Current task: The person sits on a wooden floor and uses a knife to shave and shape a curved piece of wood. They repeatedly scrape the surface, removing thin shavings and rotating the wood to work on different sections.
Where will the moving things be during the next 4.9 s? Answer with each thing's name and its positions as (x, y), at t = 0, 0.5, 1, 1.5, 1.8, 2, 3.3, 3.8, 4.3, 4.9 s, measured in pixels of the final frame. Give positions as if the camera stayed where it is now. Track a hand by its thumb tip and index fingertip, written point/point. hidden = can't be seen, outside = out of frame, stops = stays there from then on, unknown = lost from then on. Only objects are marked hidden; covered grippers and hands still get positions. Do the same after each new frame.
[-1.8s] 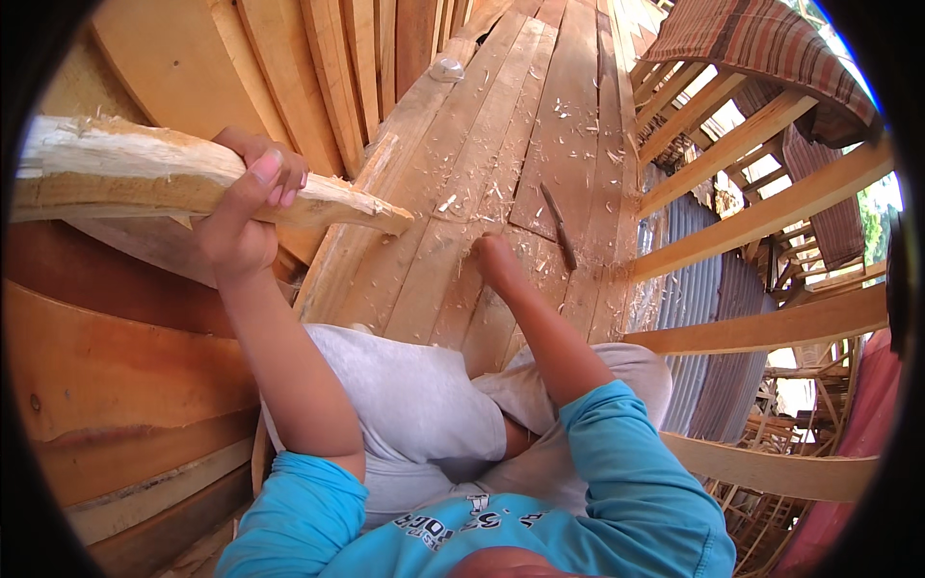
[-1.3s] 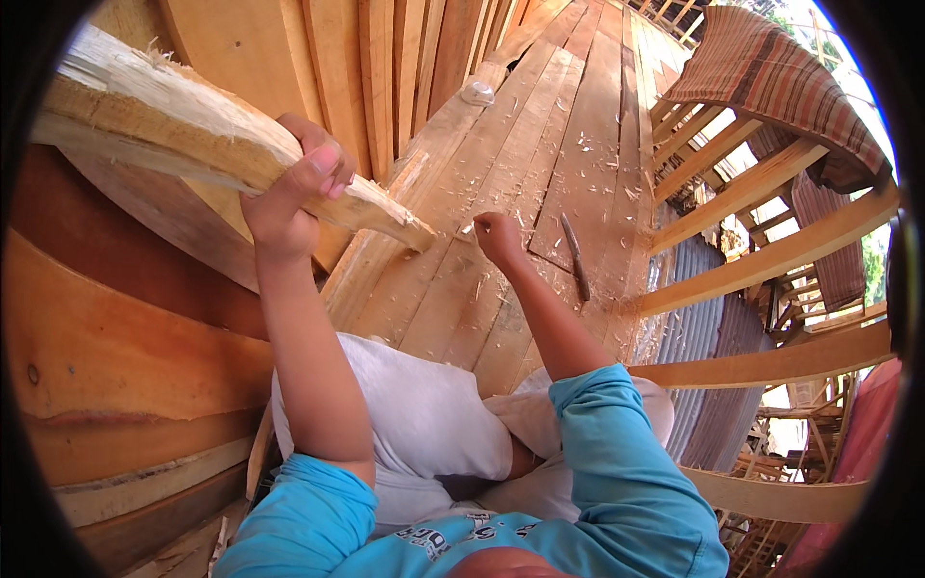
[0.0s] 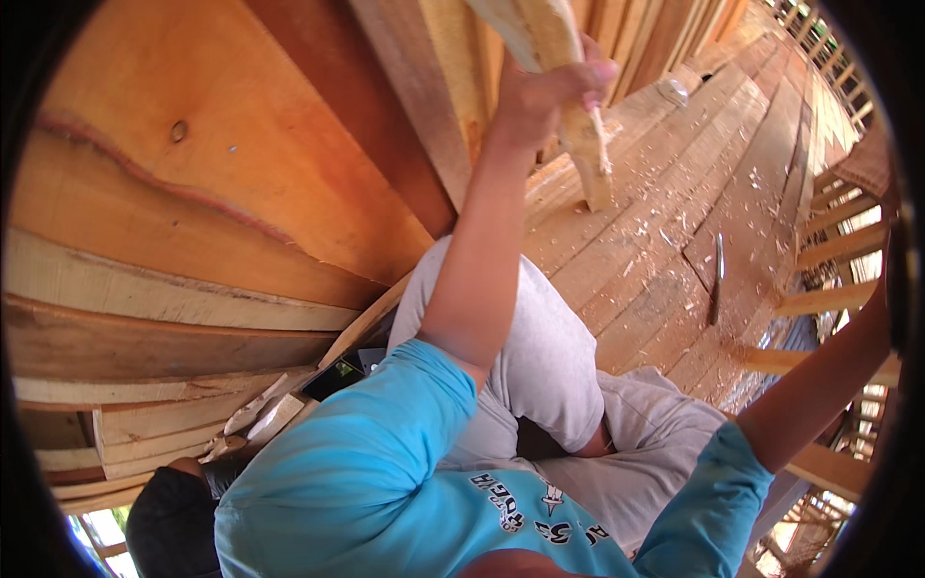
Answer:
curved piece of wood: (556, 58) (561, 9) (564, 27) (534, 49) (535, 48) (530, 38) (535, 31) outside outside (577, 95)
left hand: (612, 75)/(585, 62) (625, 75)/(596, 43) (631, 78)/(603, 48) (579, 62)/(569, 66) (579, 60)/(565, 64) (586, 65)/(568, 71) (598, 72)/(581, 77) (620, 87)/(588, 31) (614, 87)/(573, 34) (588, 72)/(588, 43)

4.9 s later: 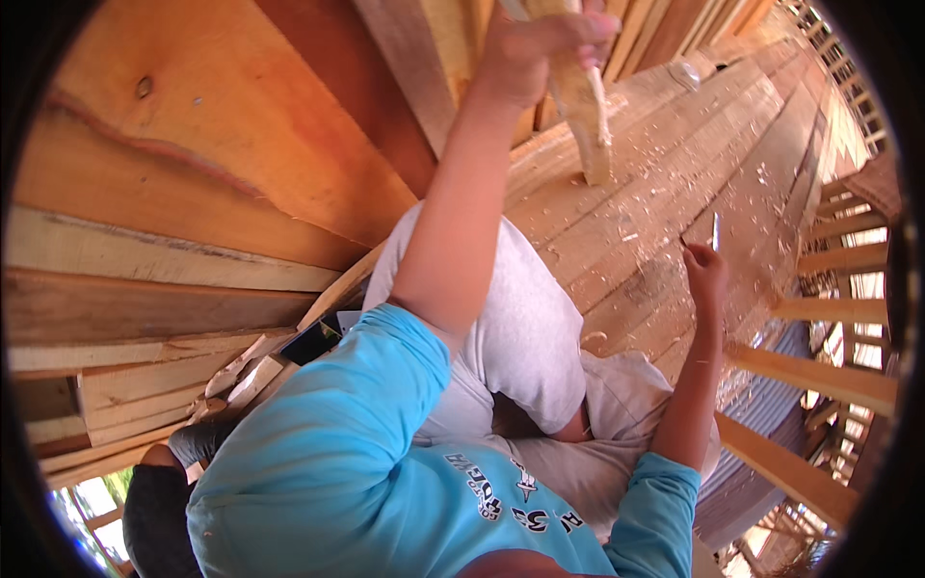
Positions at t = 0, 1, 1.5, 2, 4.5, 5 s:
curved piece of wood: (568, 51) (566, 70) (546, 30) (532, 8) outside outside
left hand: (581, 26)/outside (576, 6)/(563, 7) (559, 16)/(536, 27) (568, 18)/(553, 29) (619, 43)/outside (622, 42)/(599, 11)
right hand: (686, 252)/(690, 247) (570, 250)/(572, 253) (598, 239)/(594, 230) (620, 242)/(625, 238) unknown

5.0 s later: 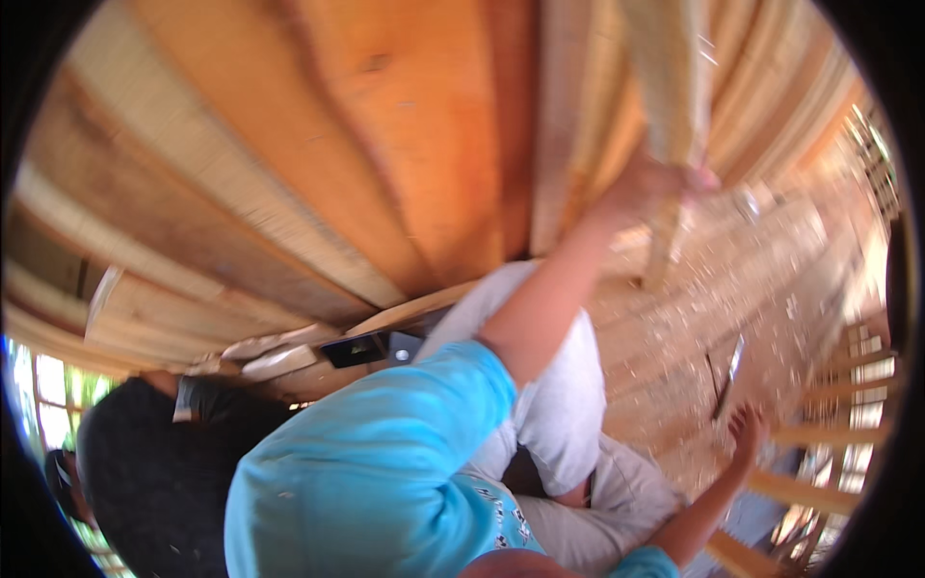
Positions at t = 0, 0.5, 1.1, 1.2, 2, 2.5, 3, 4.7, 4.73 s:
curved piece of wood: (675, 116) (686, 175) (730, 211) (742, 202) (829, 252) (821, 247) (874, 291) (727, 205) (722, 204)
knife with a dark handle: (730, 376) (728, 369) (725, 366) (724, 355) (718, 361) (725, 334) (711, 349) (696, 338) (694, 336)
left hand: (704, 181)/(692, 149) (703, 185)/(690, 185) (749, 253)/(735, 252) (758, 268)/(744, 262) (818, 320)/(813, 302) (798, 337)/(796, 326) (810, 365)/(800, 359) (750, 254)/(737, 237) (746, 250)/(733, 233)
right hand: (749, 399)/(745, 399) (714, 388)/(725, 394) (708, 377)/(717, 375) (706, 373)/(712, 369) (716, 357)/(688, 358) (721, 347)/(694, 347) (718, 347)/(703, 348) (689, 342)/(669, 349) (688, 339)/(666, 349)

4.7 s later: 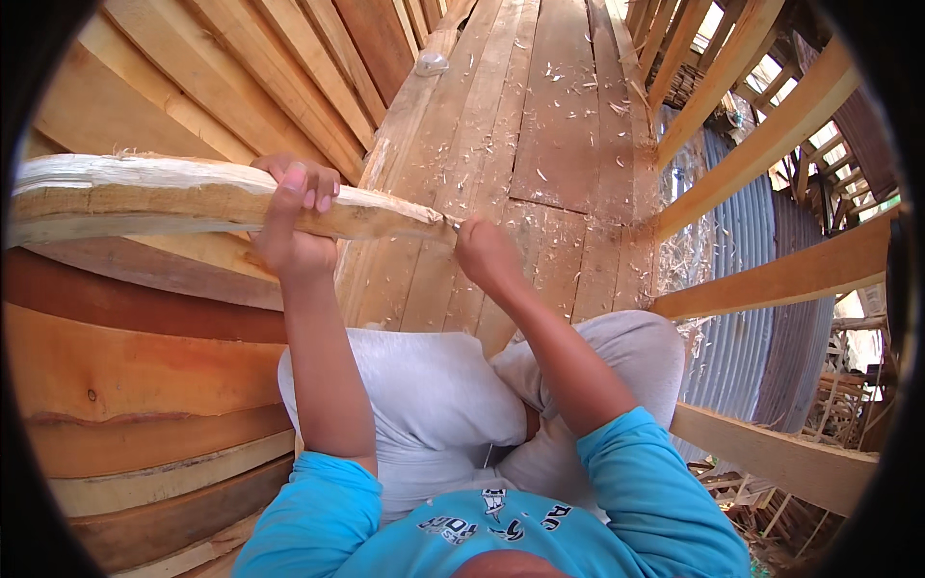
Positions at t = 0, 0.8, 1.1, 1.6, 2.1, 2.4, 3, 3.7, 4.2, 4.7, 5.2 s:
curved piece of wood: (231, 199) (270, 196) (277, 207) (261, 201) (256, 247) (234, 250) (269, 215) (275, 197) (287, 213) (282, 203) (292, 206)
knife with a dark handle: (452, 224) (468, 221) (472, 223) (459, 213) (484, 203) (477, 191) (457, 192) (466, 192) (444, 189) (441, 188) (457, 190)
left hand: (301, 175)/(284, 180) (333, 171)/(313, 172) (357, 190)/(336, 191) (305, 191)/(295, 190) (266, 270)/(256, 255) (258, 252)/(253, 242) (307, 216)/(295, 218) (305, 181)/(299, 191) (343, 203)/(328, 204) (335, 199)/(322, 200) (348, 206)/(332, 204)
right hand: (469, 223)/(471, 246) (478, 211)/(478, 238) (490, 220)/(491, 246) (486, 212)/(497, 239) (509, 203)/(517, 225) (494, 201)/(500, 224) (474, 214)/(474, 242) (485, 202)/(481, 241) (491, 202)/(489, 231) (480, 200)/(473, 234) (493, 200)/(486, 231)

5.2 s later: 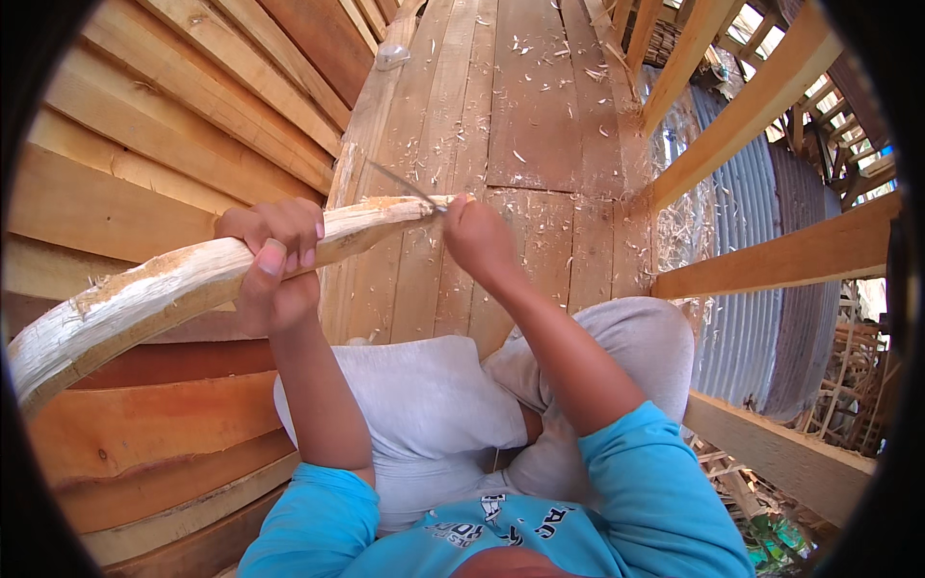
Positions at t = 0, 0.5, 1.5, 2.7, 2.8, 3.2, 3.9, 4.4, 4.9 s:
curved piece of wood: (217, 269) (197, 251) (222, 257) (229, 165) (226, 167) (161, 197) (171, 189) (179, 183) (180, 188)
knife with a dark handle: (416, 192) (423, 196) (427, 171) (530, 167) (538, 178) (432, 234) (409, 198) (422, 144) (310, 242)
left hand: (269, 257)/(258, 254) (235, 236)/(235, 231) (250, 292)/(258, 218) (341, 194)/(253, 147) (334, 195)/(243, 155) (155, 235)/(101, 216) (185, 211)/(142, 197) (242, 266)/(234, 226) (346, 247)/(344, 245)
right hand: (455, 197)/(455, 230) (455, 199)/(457, 228) (430, 223)/(453, 210) (537, 209)/(556, 199) (535, 210)/(554, 199) (420, 259)/(437, 242) (403, 247)/(434, 239) (423, 221)/(425, 212) (431, 270)/(438, 230)

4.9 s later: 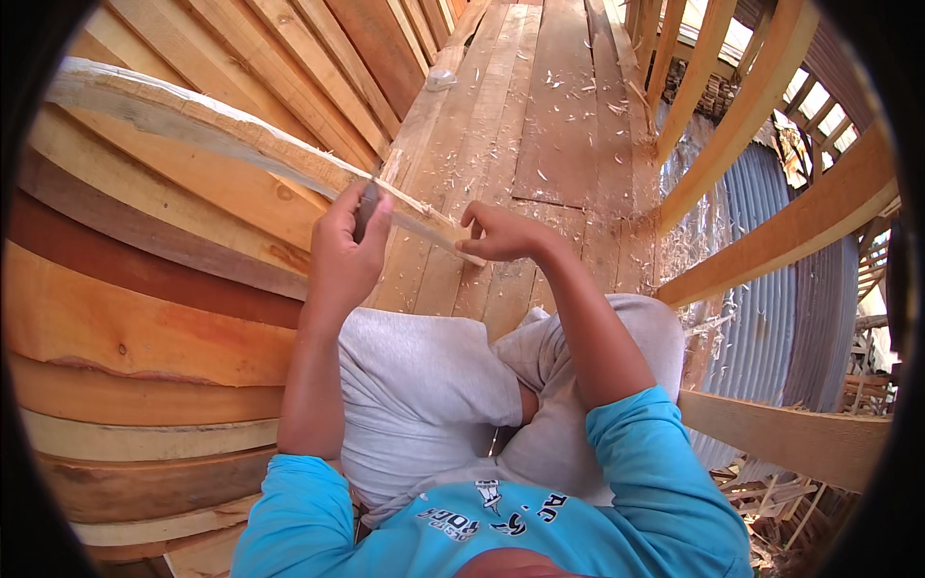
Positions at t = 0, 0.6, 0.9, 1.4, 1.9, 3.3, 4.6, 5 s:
curved piece of wood: (260, 147) (262, 147) (273, 149) (275, 158) (292, 164) (283, 159) (257, 150) (259, 149)
knife with a dark handle: (370, 199) (418, 214) (426, 198) (445, 221) (438, 211) (398, 184) (426, 217) (396, 179)
left hand: (398, 205)/(395, 209) (402, 232)/(413, 253) (408, 233)/(413, 255) (434, 240)/(427, 262) (431, 235)/(426, 255) (398, 224)/(389, 248) (403, 237)/(387, 266) (387, 213)/(377, 240)
right hand: (461, 253)/(471, 223) (457, 260)/(462, 233) (460, 257)/(463, 229) (456, 255)/(459, 230) (461, 256)/(463, 228) (449, 259)/(460, 238) stops

